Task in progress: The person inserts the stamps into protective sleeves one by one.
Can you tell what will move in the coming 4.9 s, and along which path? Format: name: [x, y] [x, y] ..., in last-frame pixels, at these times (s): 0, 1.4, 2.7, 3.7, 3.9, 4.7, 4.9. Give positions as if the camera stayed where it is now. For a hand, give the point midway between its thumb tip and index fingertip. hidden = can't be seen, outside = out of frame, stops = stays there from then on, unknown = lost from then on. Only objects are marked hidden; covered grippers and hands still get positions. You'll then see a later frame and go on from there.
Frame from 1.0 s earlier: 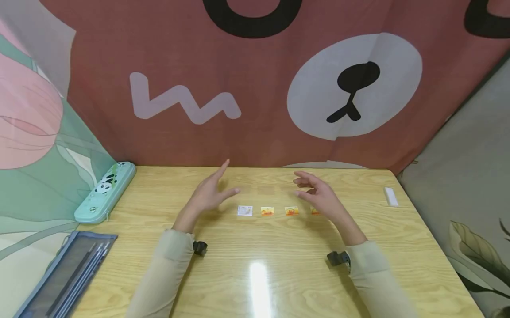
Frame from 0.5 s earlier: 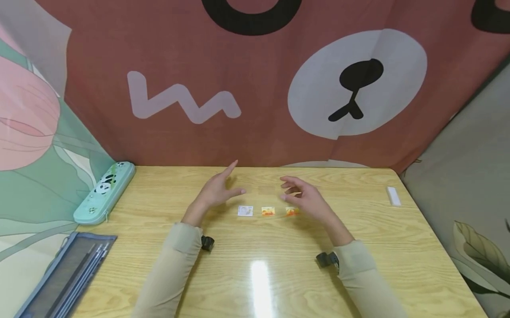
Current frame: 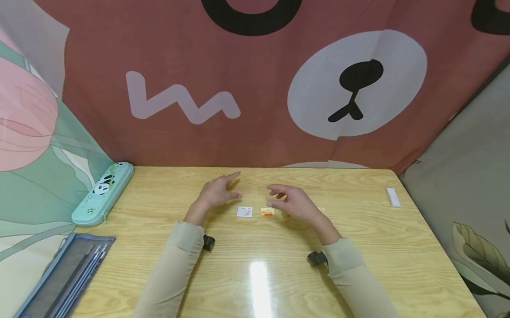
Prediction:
white stamp: [245, 211] [245, 211] [245, 213] [264, 193] [268, 188] [271, 205] [271, 205]
right hand: [269, 196] [253, 209] [251, 212] [270, 194] [274, 190] [283, 185] [281, 191]

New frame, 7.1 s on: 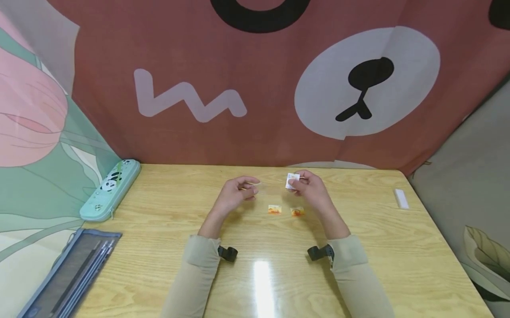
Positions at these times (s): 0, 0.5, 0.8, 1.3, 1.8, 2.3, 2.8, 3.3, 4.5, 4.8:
white stamp: [292, 181] [291, 182] [291, 183] [292, 181] [291, 180] [287, 182] [284, 182] [283, 182] [278, 188] [279, 189]
right hand: [293, 180] [292, 180] [293, 182] [294, 177] [295, 178] [291, 181] [288, 182] [287, 182] [284, 189] [284, 190]

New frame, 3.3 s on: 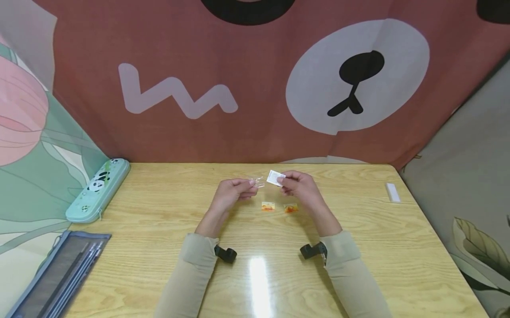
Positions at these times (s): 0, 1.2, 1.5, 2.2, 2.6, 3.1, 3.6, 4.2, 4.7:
left hand: [257, 183] [257, 184] [259, 185] [259, 186] [261, 188] [260, 184] [262, 185] [263, 182] [267, 188]

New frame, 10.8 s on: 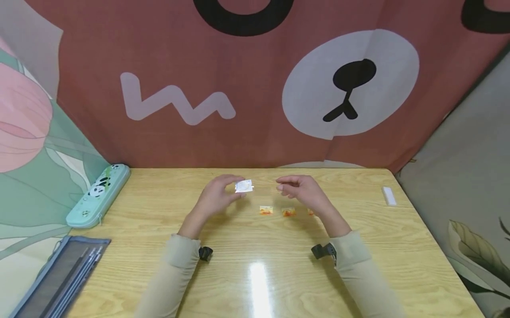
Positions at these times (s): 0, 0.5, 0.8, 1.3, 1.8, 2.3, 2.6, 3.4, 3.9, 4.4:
white stamp: [244, 185] [233, 190] [228, 193] [230, 195] [232, 195] [235, 195] hidden hidden hidden hidden
clear plastic sleeve: [244, 186] [233, 190] [228, 193] [230, 195] [232, 195] [235, 195] hidden hidden hidden hidden
left hand: [247, 187] [235, 190] [230, 194] [231, 194] [234, 194] [242, 184] [253, 186] [262, 192] stops
right hand: [279, 183] [282, 191] [279, 194] [276, 199] [274, 204] [275, 202] [273, 204] [270, 211] stops

